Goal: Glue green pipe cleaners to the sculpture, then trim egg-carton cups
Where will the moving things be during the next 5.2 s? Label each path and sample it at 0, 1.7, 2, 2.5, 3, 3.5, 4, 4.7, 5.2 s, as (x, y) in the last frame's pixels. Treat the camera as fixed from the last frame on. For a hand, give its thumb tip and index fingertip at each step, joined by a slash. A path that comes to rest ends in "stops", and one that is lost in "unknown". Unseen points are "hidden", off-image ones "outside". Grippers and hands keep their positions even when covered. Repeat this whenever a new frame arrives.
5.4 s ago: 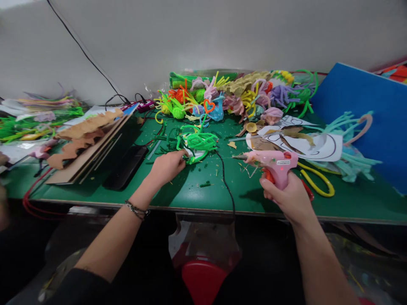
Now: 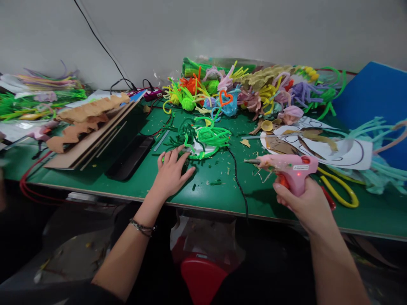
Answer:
pink hot glue gun: (291, 167) (285, 162) (285, 161) (286, 160) (293, 157) (291, 153) (288, 154) (284, 156) (284, 156)
left hand: (193, 167)/(190, 153) (198, 132)/(195, 135) (195, 135)/(192, 136) (192, 127)/(191, 131) (176, 169)/(168, 177) (177, 158)/(181, 152) (181, 153)/(190, 149) (186, 149)/(190, 149) (191, 146)/(191, 149)
right hand: (271, 183)/(279, 186) (265, 174)/(274, 182) (266, 173)/(274, 180) (268, 171)/(276, 178) (270, 169)/(277, 178) (269, 166)/(276, 170) (268, 166)/(275, 172) stops

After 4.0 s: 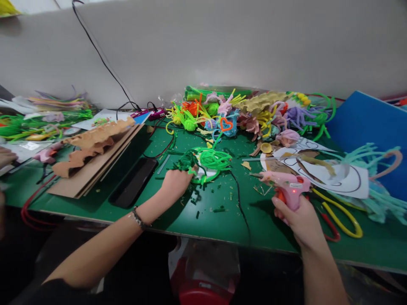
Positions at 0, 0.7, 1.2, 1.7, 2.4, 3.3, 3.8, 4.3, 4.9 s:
pink hot glue gun: (287, 184) (284, 186) (284, 186) (284, 185) (282, 184) (285, 181) (259, 180) stops
left hand: (184, 177)/(192, 171) (189, 173)/(192, 171) (193, 170)/(194, 172) (188, 171)/(192, 171) (196, 179)/(199, 183) (211, 183)/(209, 185) (203, 176)/(203, 179) (206, 181)/(204, 184) (205, 180)/(204, 183)
right hand: (269, 195)/(276, 200) (268, 198)/(277, 203) (269, 198)/(278, 204) (269, 197)/(277, 202) (266, 196)/(275, 200) (263, 196)/(272, 199) (246, 194)/(256, 198) (246, 195)/(256, 202) (246, 195)/(256, 202)

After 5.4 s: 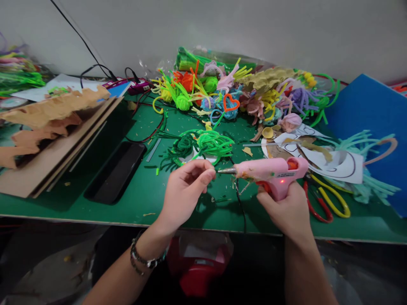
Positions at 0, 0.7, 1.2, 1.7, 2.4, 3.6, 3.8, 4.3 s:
pink hot glue gun: (273, 171) (274, 171) (282, 168) (288, 174) (288, 174) (281, 171) (284, 171) (278, 171)
green pipe cleaner sculpture: (204, 147) (204, 147) (204, 147) (204, 147) (207, 149) (192, 160) stops
short dark green pipe cleaner piece: (216, 172) (215, 172) (217, 167) (209, 163) hidden hidden hidden hidden
left hand: (214, 171)/(213, 175) (214, 169)/(213, 174) (216, 168)/(215, 171) (209, 164)/(205, 163) (205, 179)/(203, 175) (180, 189)/(180, 176) (174, 190)/(172, 180) (197, 208)/(195, 207)
right hand: (259, 187)/(272, 195) (260, 187)/(273, 195) (270, 184)/(281, 190) (277, 190)/(286, 196) (276, 190)/(286, 196) (269, 186)/(279, 190) (269, 186)/(280, 190) (265, 186)/(276, 190)

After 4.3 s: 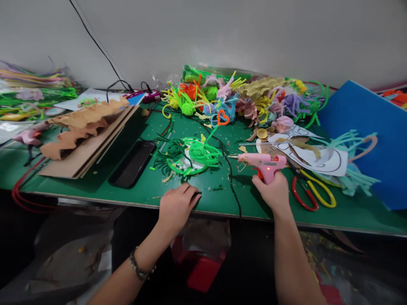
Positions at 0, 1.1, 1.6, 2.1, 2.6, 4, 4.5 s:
pink hot glue gun: (265, 163) (262, 167) (253, 174) (254, 174) (255, 175) (263, 171) (266, 172)
short dark green pipe cleaner piece: (198, 193) (201, 188) (204, 183) (204, 182) (205, 183) (197, 170) (200, 168)
left hand: (197, 194)/(195, 194) (199, 189)/(199, 194) (204, 183)/(200, 191) (204, 185)/(199, 192) (205, 186)/(199, 194) (193, 171)/(192, 173) (195, 168)/(192, 171)
right hand: (254, 176)/(264, 179) (250, 179)/(260, 185) (245, 186)/(256, 198) (247, 186)/(258, 197) (247, 186)/(258, 198) (255, 183)/(264, 187) (258, 185)/(267, 191)

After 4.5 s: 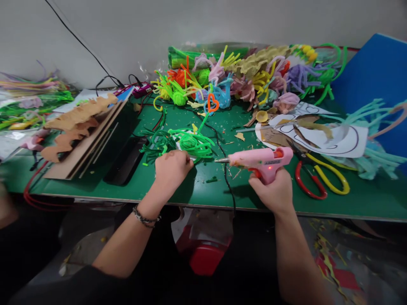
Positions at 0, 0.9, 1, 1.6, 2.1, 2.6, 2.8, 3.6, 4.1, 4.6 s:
left hand: (187, 160)/(185, 164) (189, 164)/(189, 161) (189, 164)/(189, 161) (189, 163)/(188, 164) (190, 167)/(189, 162) (209, 184)/(208, 183) (209, 182)/(207, 181) (212, 176)/(214, 179) (210, 175)/(208, 177) (208, 171)/(208, 173)

